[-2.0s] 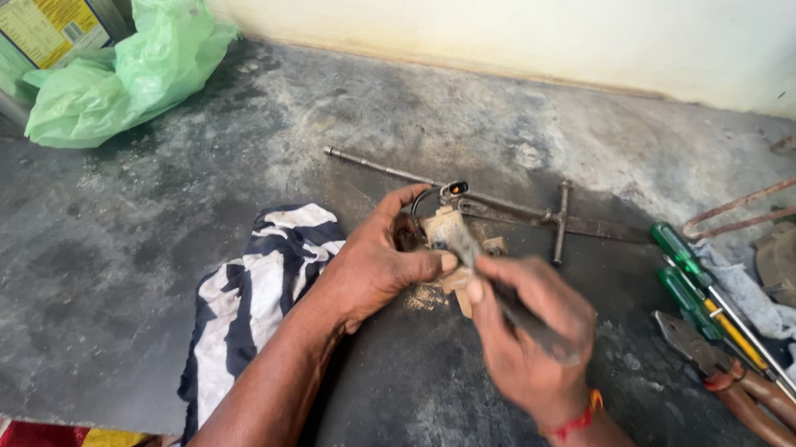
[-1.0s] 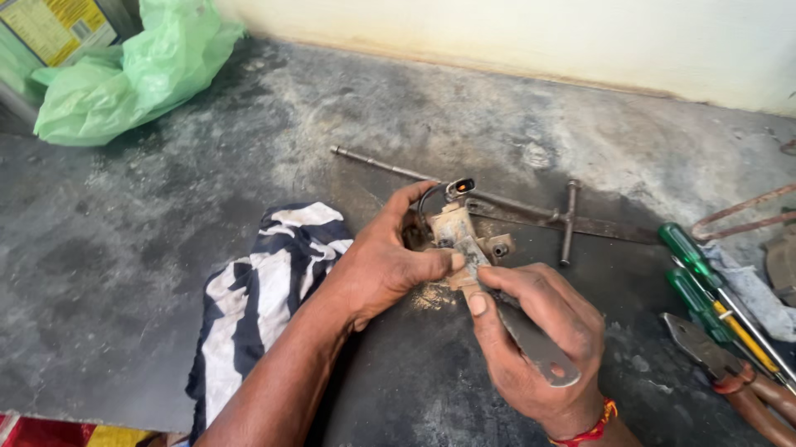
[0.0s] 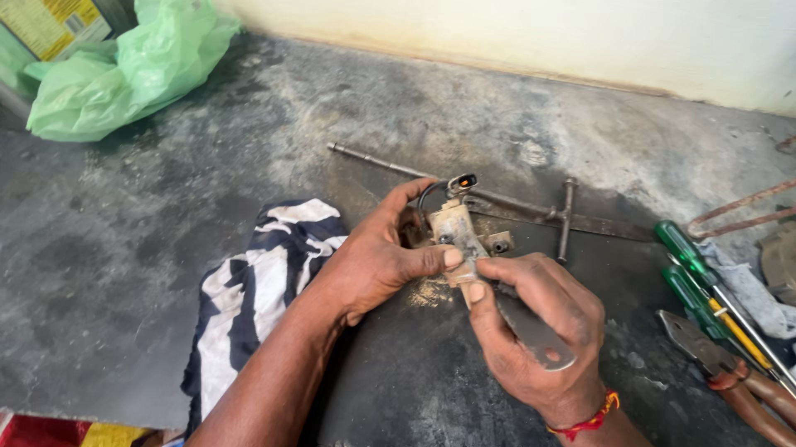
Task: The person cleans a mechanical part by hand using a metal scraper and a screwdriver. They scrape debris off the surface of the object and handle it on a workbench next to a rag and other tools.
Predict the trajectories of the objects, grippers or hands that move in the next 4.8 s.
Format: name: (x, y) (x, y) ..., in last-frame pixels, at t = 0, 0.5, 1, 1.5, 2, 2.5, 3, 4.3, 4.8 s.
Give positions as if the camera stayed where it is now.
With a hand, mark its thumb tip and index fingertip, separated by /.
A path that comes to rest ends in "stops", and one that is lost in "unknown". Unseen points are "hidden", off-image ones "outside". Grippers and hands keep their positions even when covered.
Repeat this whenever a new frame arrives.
dirty metal solenoid valve part: (458, 241) (454, 240) (457, 240) (456, 241) (461, 244) (455, 244) (458, 245) (459, 260) (462, 256)
flat metal scraper blade: (519, 315) (516, 290) (509, 315) (526, 279) (545, 281) (558, 279) (528, 286) (530, 320) (530, 305)
left hand: (460, 254)/(438, 182) (459, 252)/(438, 183) (458, 255)/(438, 183) (456, 256)/(438, 186) (445, 258)/(437, 183) (441, 260)/(430, 179) (443, 260)/(433, 183) (446, 265)/(435, 178) (452, 261)/(437, 181)
right hand: (467, 271)/(480, 252) (473, 263)/(486, 252) (462, 273)/(476, 252) (482, 251)/(491, 239) (490, 254)/(492, 239) (512, 259)/(519, 247) (487, 258)/(497, 239) (475, 278)/(482, 256) (484, 254)/(481, 238)

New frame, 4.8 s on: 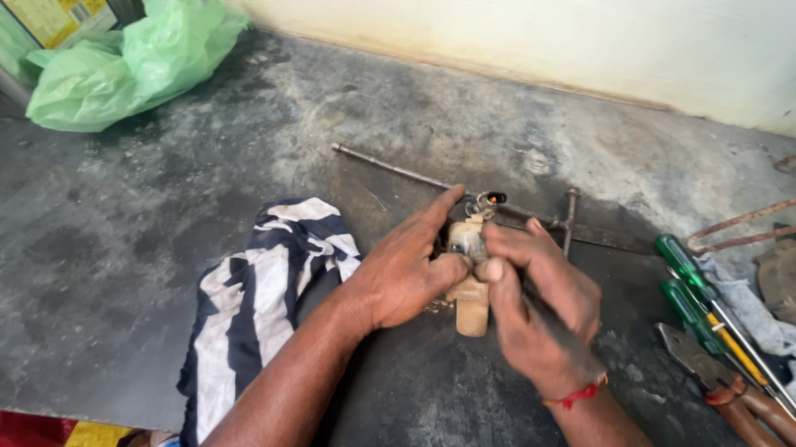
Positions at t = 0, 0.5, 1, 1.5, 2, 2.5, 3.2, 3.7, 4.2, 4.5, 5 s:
flat metal scraper blade: (540, 315) (535, 322) (549, 316) (526, 343) (551, 326) (565, 308) (548, 322) (559, 339) (558, 326) (544, 325) (546, 338)
right hand: (495, 263)/(492, 247) (494, 265)/(496, 248) (503, 260)/(503, 241) (488, 280)/(491, 260) (504, 273)/(500, 250) (516, 262)/(508, 242) (496, 276)/(497, 257) (504, 272)/(505, 258) (504, 273)/(500, 259) (497, 268)/(499, 254) (496, 275)/(496, 262)

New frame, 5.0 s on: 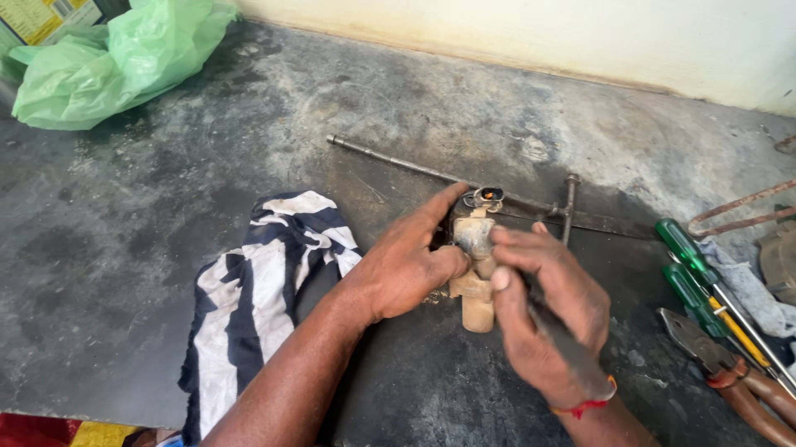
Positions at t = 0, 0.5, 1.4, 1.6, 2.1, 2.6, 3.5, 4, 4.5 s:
flat metal scraper blade: (550, 325) (584, 243) (589, 190) (591, 182) (593, 187) (587, 184) (579, 178) (571, 172) (570, 170)
left hand: (464, 265)/(457, 178) (462, 260)/(455, 178) (468, 256)/(480, 212) (466, 255)/(482, 212) (462, 252)/(480, 207) (463, 251)/(481, 207) (465, 251)/(480, 210) (464, 254)/(480, 214) (471, 249)/(481, 209)
right hand: (499, 261)/(498, 249) (576, 216)/(564, 213) (544, 212)/(542, 201) (538, 210)/(536, 206) (531, 214)/(532, 211) (523, 213)/(524, 211) (519, 219)/(514, 215) (509, 223)/(507, 224) (507, 222)/(513, 229)

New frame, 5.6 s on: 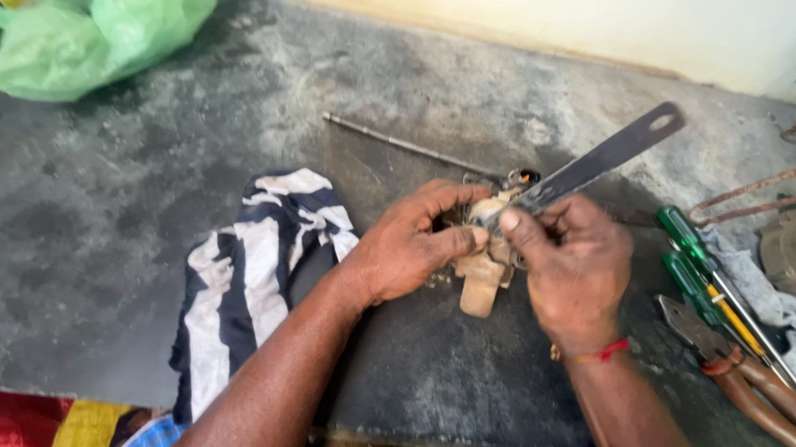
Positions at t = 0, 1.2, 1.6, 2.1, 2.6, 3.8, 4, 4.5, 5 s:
flat metal scraper blade: (585, 169) (535, 151) (588, 143) (596, 142) (592, 149) (562, 142) (523, 147) (591, 223) (586, 233)
left hand: (481, 238)/(485, 195) (479, 240)/(486, 195) (477, 241)/(485, 200) (463, 240)/(488, 198) (454, 232)/(484, 191) (457, 238)/(486, 192) (465, 236)/(490, 191) (466, 225)/(482, 190) (467, 227)/(487, 192)
right hand: (508, 217)/(514, 215) (503, 212)/(518, 219) (519, 208)/(524, 219) (524, 206)/(531, 221) (514, 202)/(521, 213) (505, 216)/(514, 224) (496, 224)/(501, 223) (513, 215)/(517, 211) (517, 229)/(519, 224)

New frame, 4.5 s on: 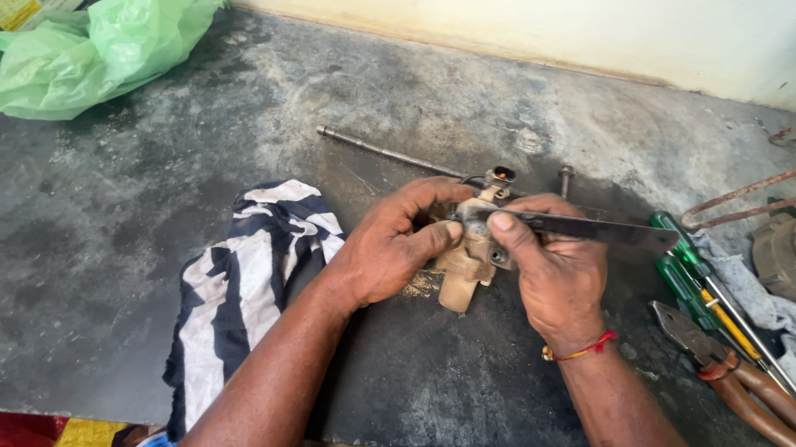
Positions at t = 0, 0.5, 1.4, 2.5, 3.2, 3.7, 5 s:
flat metal scraper blade: (575, 227) (570, 237) (603, 244) (593, 241) (578, 242) (606, 269) (630, 219)
left hand: (453, 231)/(468, 196) (454, 233)/(473, 198) (438, 235)/(469, 204) (430, 230)/(463, 205) (444, 232)/(469, 208) (466, 247)/(464, 195) (454, 274)/(484, 231)
right hand: (498, 221)/(503, 217) (503, 234)/(505, 229) (543, 238)/(544, 234) (535, 235)/(534, 232) (515, 249)/(518, 246) (530, 248)/(532, 236) (563, 213)/(567, 201)

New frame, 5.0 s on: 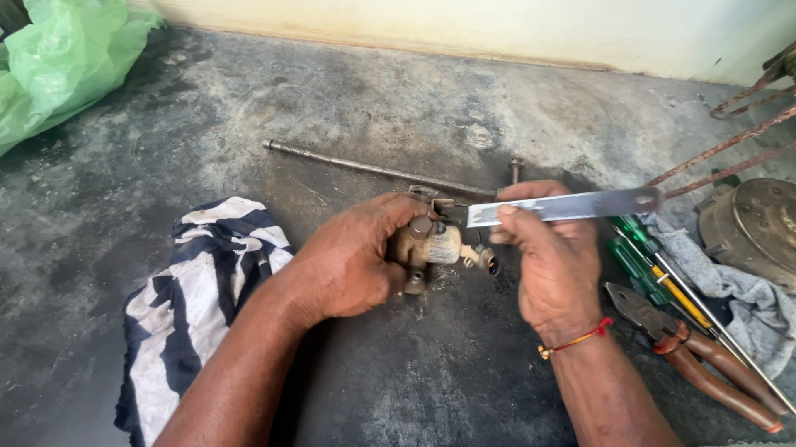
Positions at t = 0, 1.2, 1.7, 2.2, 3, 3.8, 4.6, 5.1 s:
flat metal scraper blade: (565, 207) (546, 284) (530, 308) (526, 313) (514, 311) (509, 308) (506, 296) (514, 251)
left hand: (403, 279)/(430, 232) (450, 315)/(404, 206) (455, 335)/(422, 203) (452, 313)/(411, 197) (450, 306)/(409, 196) (449, 307)/(409, 193) (452, 314)/(406, 193) (449, 315)/(410, 193)
right hand: (503, 208)/(506, 195) (475, 270)/(477, 260) (461, 281)/(466, 264) (463, 280)/(468, 269) (453, 276)/(460, 266) (446, 274)/(450, 263) (441, 265)/(442, 253) (455, 244)/(453, 236)

